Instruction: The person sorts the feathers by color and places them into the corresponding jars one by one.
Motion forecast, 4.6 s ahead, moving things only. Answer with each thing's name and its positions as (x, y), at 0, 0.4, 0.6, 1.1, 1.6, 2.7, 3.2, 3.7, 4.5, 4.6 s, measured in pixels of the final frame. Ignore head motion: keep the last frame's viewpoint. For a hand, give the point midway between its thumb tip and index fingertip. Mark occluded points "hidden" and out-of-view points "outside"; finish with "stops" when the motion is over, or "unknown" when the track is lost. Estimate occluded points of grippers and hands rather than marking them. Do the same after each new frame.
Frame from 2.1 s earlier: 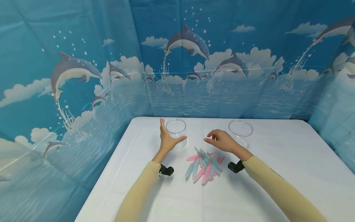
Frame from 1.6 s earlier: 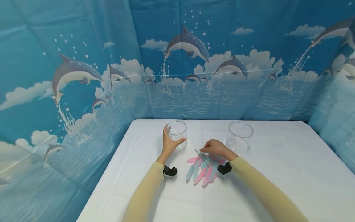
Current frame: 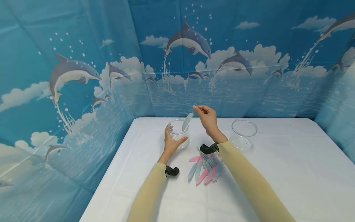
light blue feather: (187, 121) (179, 127) (180, 129) (179, 138) (179, 138) (179, 138) (179, 138) (179, 138) hidden hidden
light blue feather: hidden hidden hidden hidden (212, 163) (212, 162) (212, 162) (214, 149) (182, 121) (181, 124)
right hand: (199, 108) (187, 116) (186, 120) (202, 127) (217, 152) (217, 154) (217, 155) (215, 137) (192, 112) (189, 114)

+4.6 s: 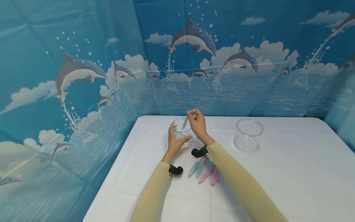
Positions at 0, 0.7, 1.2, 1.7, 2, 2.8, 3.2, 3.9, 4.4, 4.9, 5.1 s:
light blue feather: (221, 174) (221, 174) (221, 174) (223, 172) (226, 169) (207, 132) (189, 118) (184, 132) stops
right hand: (193, 112) (210, 126) (233, 157) (232, 160) (235, 159) (217, 121) (200, 108) (198, 118) (209, 142) (212, 155) (213, 156)

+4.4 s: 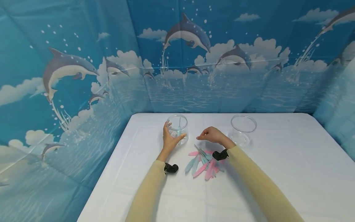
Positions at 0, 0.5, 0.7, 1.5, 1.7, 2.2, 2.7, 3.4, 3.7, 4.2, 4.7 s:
light blue feather: (206, 158) (206, 158) (206, 159) (209, 157) (210, 151) (206, 133) (192, 113) (179, 130) hidden hidden hidden
right hand: (204, 139) (208, 152) (208, 153) (209, 148) (212, 140) (212, 122) (205, 104) (190, 114) (200, 128) (208, 148) (208, 148)

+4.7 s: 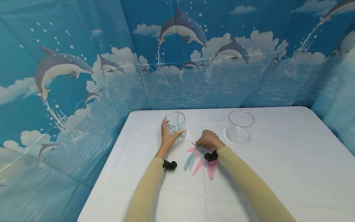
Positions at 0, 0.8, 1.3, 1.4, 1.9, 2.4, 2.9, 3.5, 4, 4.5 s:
light blue feather: (202, 152) (206, 141) (184, 113) (181, 112) (177, 123) (177, 128) hidden hidden hidden hidden
light blue feather: hidden (203, 156) (203, 156) (203, 156) (203, 156) (203, 156) (200, 152) (199, 149) (199, 135) (187, 114)
right hand: (206, 144) (207, 126) (197, 103) (193, 102) (186, 114) (198, 134) (199, 146) (201, 138) (205, 121) (200, 103)

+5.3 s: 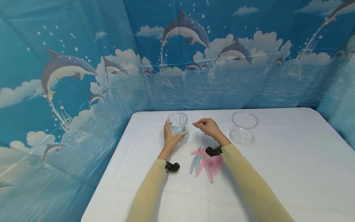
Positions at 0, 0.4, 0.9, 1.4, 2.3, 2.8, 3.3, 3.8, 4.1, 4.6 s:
light blue feather: (206, 165) (206, 165) (205, 163) (202, 148) (185, 118) (182, 124) stops
light blue feather: hidden hidden hidden (206, 161) (206, 161) (206, 161) (206, 161) (205, 159) (206, 158) (201, 144)
right hand: (200, 125) (205, 147) (204, 149) (207, 134) (199, 105) (199, 115) (207, 142) (209, 147) (209, 147) (206, 131)

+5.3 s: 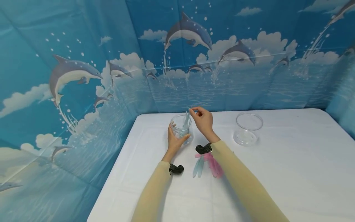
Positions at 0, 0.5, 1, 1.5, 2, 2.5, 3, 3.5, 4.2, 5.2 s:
light blue feather: (186, 121) (185, 130) hidden hidden hidden hidden hidden hidden hidden hidden
light blue feather: (200, 168) (200, 168) (200, 168) (200, 168) (200, 169) (205, 169) (205, 156) (195, 127) (185, 128) (184, 129)
right hand: (195, 110) (199, 120) (209, 147) (208, 150) (208, 152) (211, 151) (209, 140) (204, 114) (198, 118) (206, 158)

